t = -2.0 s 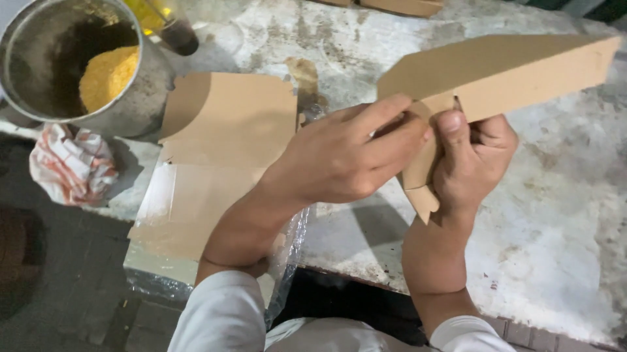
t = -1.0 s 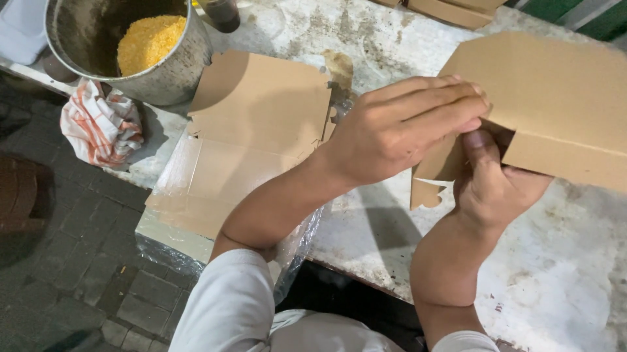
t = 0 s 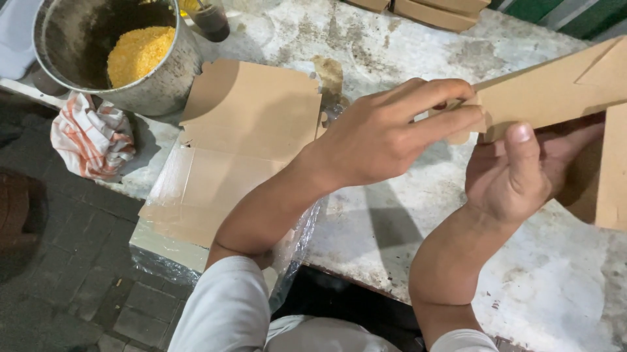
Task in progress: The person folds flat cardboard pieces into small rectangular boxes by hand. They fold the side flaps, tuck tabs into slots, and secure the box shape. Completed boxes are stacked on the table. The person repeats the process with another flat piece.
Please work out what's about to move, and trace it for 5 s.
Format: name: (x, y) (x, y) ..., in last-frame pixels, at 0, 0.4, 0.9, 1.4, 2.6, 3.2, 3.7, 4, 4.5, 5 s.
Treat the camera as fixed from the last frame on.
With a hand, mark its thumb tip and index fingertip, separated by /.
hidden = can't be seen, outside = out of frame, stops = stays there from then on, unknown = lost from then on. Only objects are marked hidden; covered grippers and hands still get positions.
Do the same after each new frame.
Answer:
brown cardboard box: (563, 103) (544, 84) (556, 95) (531, 101) (497, 97) (493, 92) (508, 95) (505, 92) (509, 101) (511, 99)
left hand: (426, 110)/(475, 117) (437, 152)/(459, 127) (436, 153)/(476, 114) (440, 132)/(479, 92) (426, 119)/(415, 113) (422, 112)/(412, 110) (437, 110)/(450, 110) (452, 124)/(464, 117) (449, 120)/(474, 106) (432, 107)/(467, 115)
right hand: (520, 125)/(608, 103) (515, 123)/(590, 81) (500, 128)/(575, 88) (480, 132)/(524, 83) (452, 132)/(466, 100) (447, 134)/(456, 103) (480, 126)/(499, 89) (483, 138)/(493, 96) (486, 134)/(485, 115) (484, 127)/(472, 93)

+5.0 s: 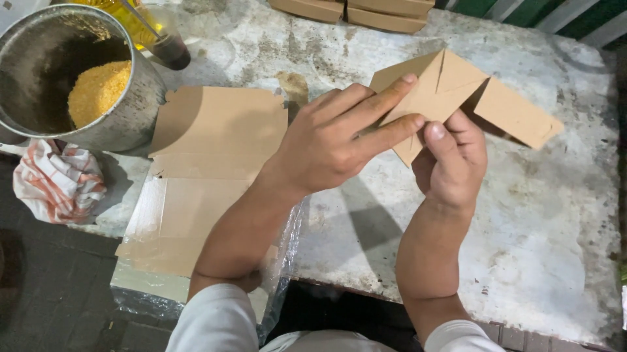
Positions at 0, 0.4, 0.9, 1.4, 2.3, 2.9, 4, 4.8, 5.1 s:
brown cardboard box: (453, 98) (397, 37) (435, 66) (432, 67) (352, 104) (352, 93) (356, 92) stops
left hand: (380, 115)/(413, 118) (316, 65)/(327, 40) (347, 86)/(322, 32) (354, 71)/(289, 1) (378, 124)/(382, 130) (380, 111)/(378, 110) (381, 124)/(384, 128) stops
right hand: (435, 126)/(421, 95) (483, 110)/(488, 94) (477, 110)/(487, 71) (460, 110)/(464, 112) (397, 118)/(405, 97) (426, 118)/(397, 111) (399, 131)/(400, 120) (403, 128)/(412, 122) (400, 129)/(420, 120)

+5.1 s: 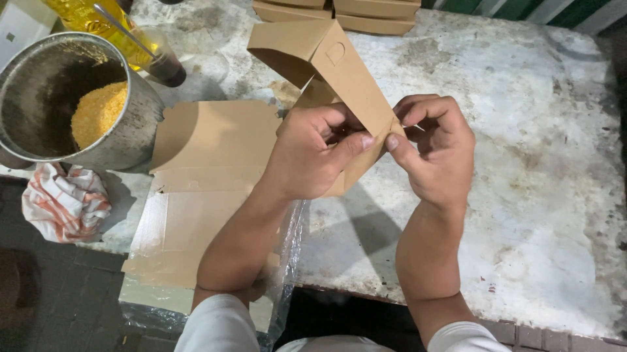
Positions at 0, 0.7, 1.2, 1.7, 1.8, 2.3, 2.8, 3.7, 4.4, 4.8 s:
brown cardboard box: (341, 96) (338, 98) (315, 90) (334, 108) (332, 107) (319, 104) (293, 83) (313, 97) (317, 106) (314, 113)
left hand: (368, 133)/(369, 136) (375, 132)/(380, 123) (374, 130)/(379, 102) (355, 128)/(360, 133) (358, 127)/(359, 138) (374, 120)/(368, 130) (322, 90)/(319, 60) (363, 120)/(368, 97) (366, 122)/(370, 86) (377, 130)/(394, 122)
right hand: (388, 133)/(408, 122) (390, 136)/(413, 125) (399, 127)/(404, 123) (385, 134)/(394, 120) (382, 134)/(389, 128) (393, 127)/(415, 99) (350, 189)/(386, 105) (359, 153)/(400, 119) (389, 126)/(415, 112) (384, 133)/(413, 117)

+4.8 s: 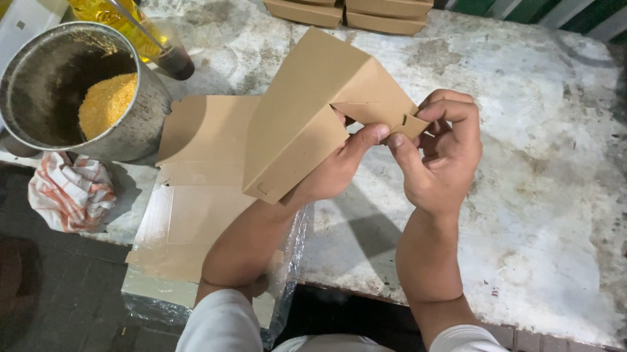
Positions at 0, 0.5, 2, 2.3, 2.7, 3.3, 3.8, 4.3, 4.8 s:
brown cardboard box: (325, 110) (321, 108) (356, 117) (317, 119) (372, 89) (446, 121) (457, 108) (462, 103) (393, 82)
left hand: (390, 128)/(406, 121) (381, 133)/(379, 109) (417, 163)/(434, 143) (377, 146)/(364, 150) (382, 134)/(395, 107) (366, 139)/(372, 66) (391, 177)/(417, 100) (396, 171)/(433, 109) (378, 131)/(334, 30)
right hand: (395, 132)/(425, 117) (401, 128)/(425, 123) (423, 176)/(505, 164) (382, 216)/(437, 91) (371, 154)/(481, 66) (481, 140)/(516, 62) (449, 141)/(524, 72) (501, 124)/(533, 86) (376, 157)/(444, 91)

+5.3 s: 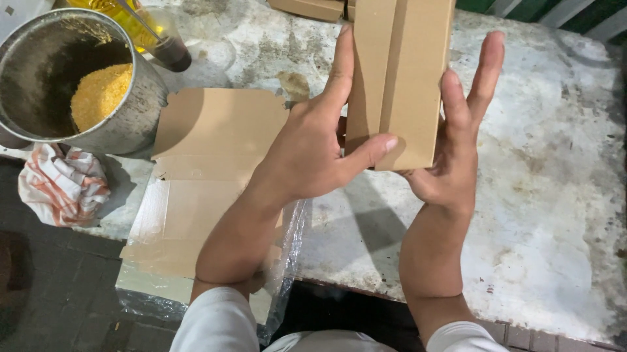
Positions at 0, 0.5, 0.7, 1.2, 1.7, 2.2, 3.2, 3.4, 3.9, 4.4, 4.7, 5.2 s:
brown cardboard box: (400, 78) (404, 79) (405, 79) (425, 62) (454, 65) outside hidden hidden hidden hidden hidden hidden
flat die-cut cardboard box blank: (209, 181) (209, 181) (209, 181) (209, 181) (209, 181) (209, 181) (209, 181) (213, 185) (217, 174) (209, 171) (217, 177) (453, 119)
left hand: (391, 138)/(343, 28) (382, 131)/(356, 40) (389, 132)/(360, 45) (412, 151)/(387, 62) (391, 117)/(427, 110) (313, 180)/(330, 103) (309, 138)/(296, 92) (286, 221)/(285, 166) (263, 253)/(260, 237) (224, 242)/(222, 251) (252, 277)/(254, 262) (441, 223)/(461, 189)
right hand: (394, 146)/(450, 77) (391, 149)/(392, 146) (390, 152)/(391, 144) (464, 228)/(494, 91) (515, 121)/(572, 69) outside (422, 158)/(420, 158) (433, 151)/(434, 148) (420, 160)/(420, 156) (416, 163)/(417, 161) (418, 162)/(415, 163) (465, 155)/(475, 143)

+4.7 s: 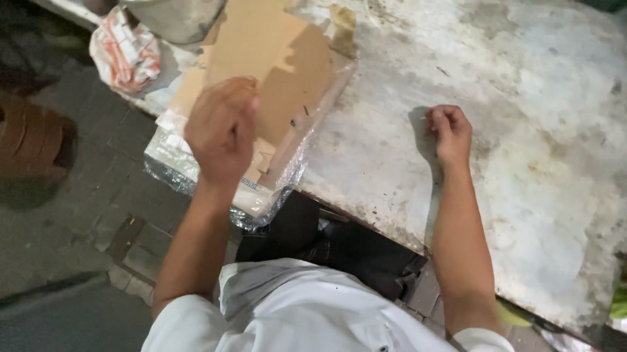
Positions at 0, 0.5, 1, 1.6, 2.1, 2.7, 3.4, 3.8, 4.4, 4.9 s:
flat die-cut cardboard box blank: (250, 59) (485, 87) (468, 89) (478, 83) (493, 84) (494, 86) (497, 80) (495, 83) (489, 89) (479, 86)
left hand: (259, 97)/(263, 97) (441, 177)/(470, 144) (470, 123)/(471, 122) (462, 97)/(463, 97) (475, 90)/(470, 94) (476, 87)/(469, 91) (437, 52)/(441, 39) (445, 54)/(444, 48) (455, 47)/(451, 34) (446, 45)/(448, 44)
right hand: (436, 111)/(433, 113) (485, 120)/(500, 116) (507, 105)/(510, 98) (497, 114)/(520, 90) (490, 115)/(513, 110) (491, 110)/(513, 92) (517, 115)/(536, 95) (518, 114)/(539, 94) (534, 113)/(549, 90) (534, 100)/(542, 82)

